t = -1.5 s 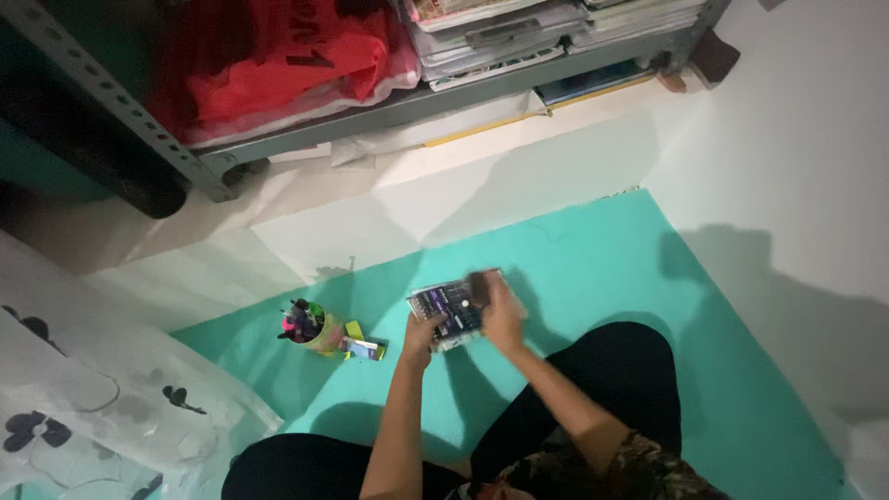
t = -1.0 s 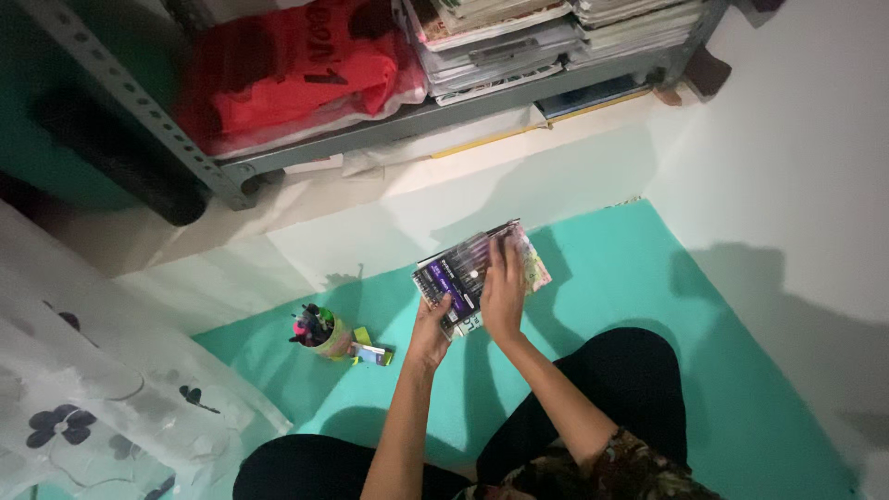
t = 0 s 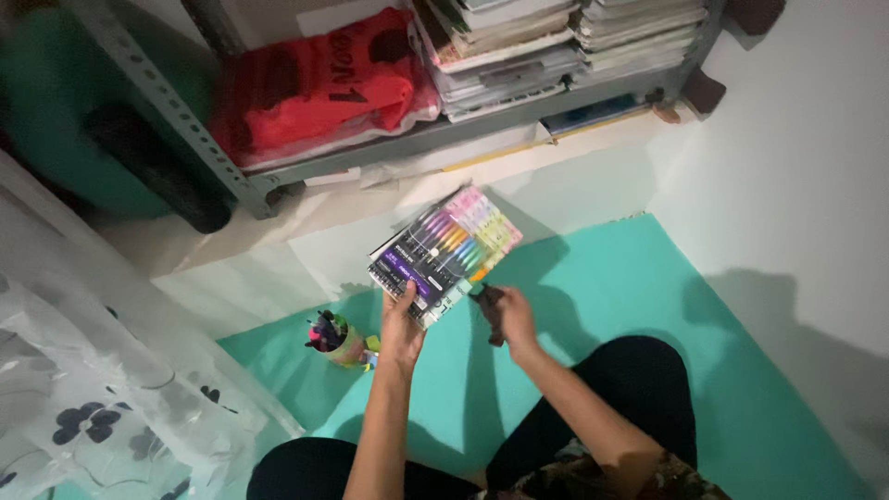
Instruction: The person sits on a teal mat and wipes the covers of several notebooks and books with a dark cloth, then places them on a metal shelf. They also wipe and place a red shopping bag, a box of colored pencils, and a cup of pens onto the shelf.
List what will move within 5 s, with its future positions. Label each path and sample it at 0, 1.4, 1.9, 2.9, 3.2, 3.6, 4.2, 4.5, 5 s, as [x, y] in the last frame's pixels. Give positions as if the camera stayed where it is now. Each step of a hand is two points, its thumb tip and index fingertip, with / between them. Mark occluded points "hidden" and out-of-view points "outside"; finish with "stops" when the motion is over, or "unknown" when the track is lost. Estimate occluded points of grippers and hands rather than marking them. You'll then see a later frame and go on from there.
colored pen pack with small notebook: [444, 256] [314, 56] [308, 56] [288, 58] stops
dark brown cloth: [490, 310] hidden [384, 272] [384, 342] [407, 312] [430, 108] hidden hidden hidden
cup of pens: [338, 340] [338, 340] [338, 340] [305, 299] [319, 268] [323, 118] [354, 37] [362, 33] [359, 29]
small blue box with sticky notes: [371, 356] [371, 356] [371, 356] [360, 343] [389, 297] [405, 91] [396, 35] [400, 39] [403, 46]
left hand: [412, 282]/[404, 264] [279, 78]/[253, 78] [336, 301]/[287, 291] [322, 296]/[264, 290] [332, 266]/[260, 248] [337, 99]/[240, 72] [365, 6]/outside [377, 7]/outside [382, 19]/outside
right hand: [502, 299]/[491, 291] [355, 84]/[381, 77] [366, 260]/[378, 258] [363, 355]/[372, 340] [387, 308]/[403, 299] [394, 117]/[418, 97] [397, 44]/[417, 29] [403, 52]/[419, 40] [418, 49]/[419, 53]

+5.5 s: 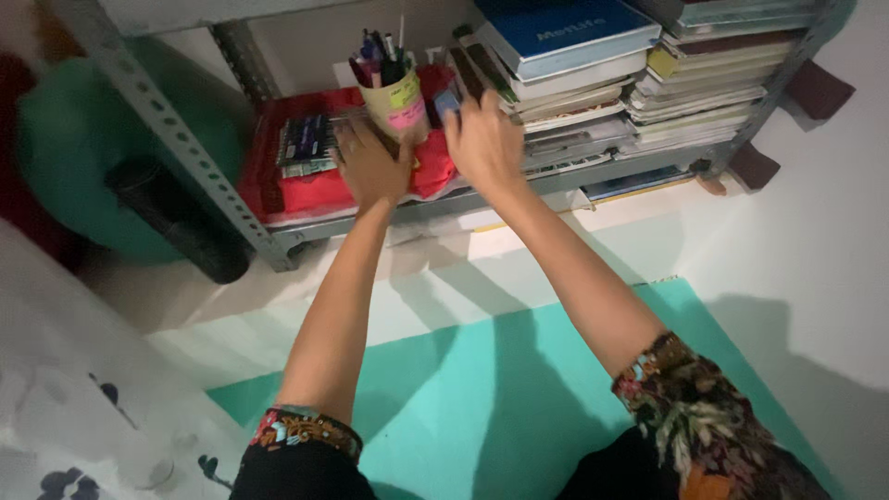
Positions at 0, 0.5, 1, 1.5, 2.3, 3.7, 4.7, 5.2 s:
left hand: [406, 136]/[357, 111] [390, 169]/[364, 147] [441, 185]/[404, 157] [459, 213]/[431, 179] [550, 91]/[488, 62] [521, 106]/[465, 88] [516, 183]/[488, 142] [426, 245]/[415, 210]
right hand: [449, 117]/[469, 115] [478, 247]/[490, 238] [489, 202]/[519, 151] [482, 197]/[516, 140] [587, 70]/[628, 24] [564, 115]/[614, 89] [600, 177]/[649, 138] [474, 234]/[466, 196]

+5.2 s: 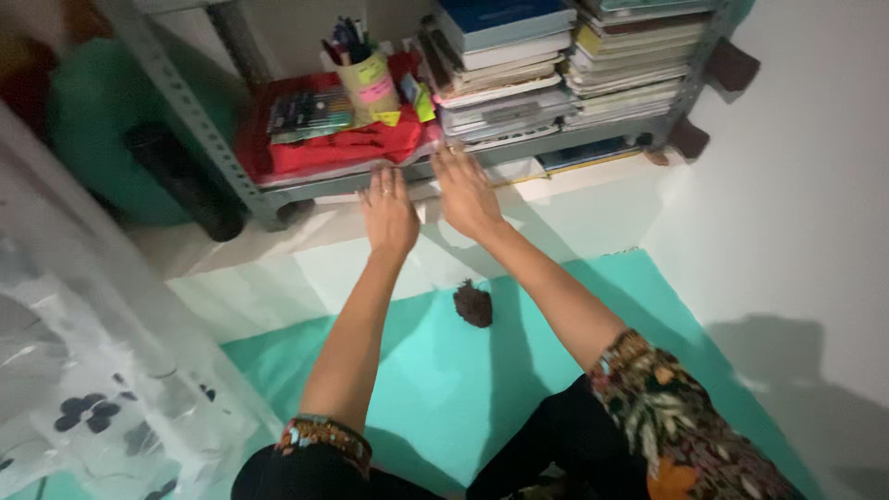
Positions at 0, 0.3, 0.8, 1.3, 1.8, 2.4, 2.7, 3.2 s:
left hand: [406, 203]/[397, 171] [375, 209]/[359, 172] [375, 219]/[360, 183] [439, 282]/[426, 243] [465, 292]/[456, 246] [494, 303]/[485, 255] [475, 310]/[465, 262] [424, 317]/[412, 275]
right hand: [446, 191]/[439, 157] [413, 198]/[414, 161] [433, 214]/[431, 174] [446, 278]/[447, 239] [470, 287]/[470, 250] [495, 295]/[497, 259] [480, 306]/[478, 267] [430, 313]/[425, 277]

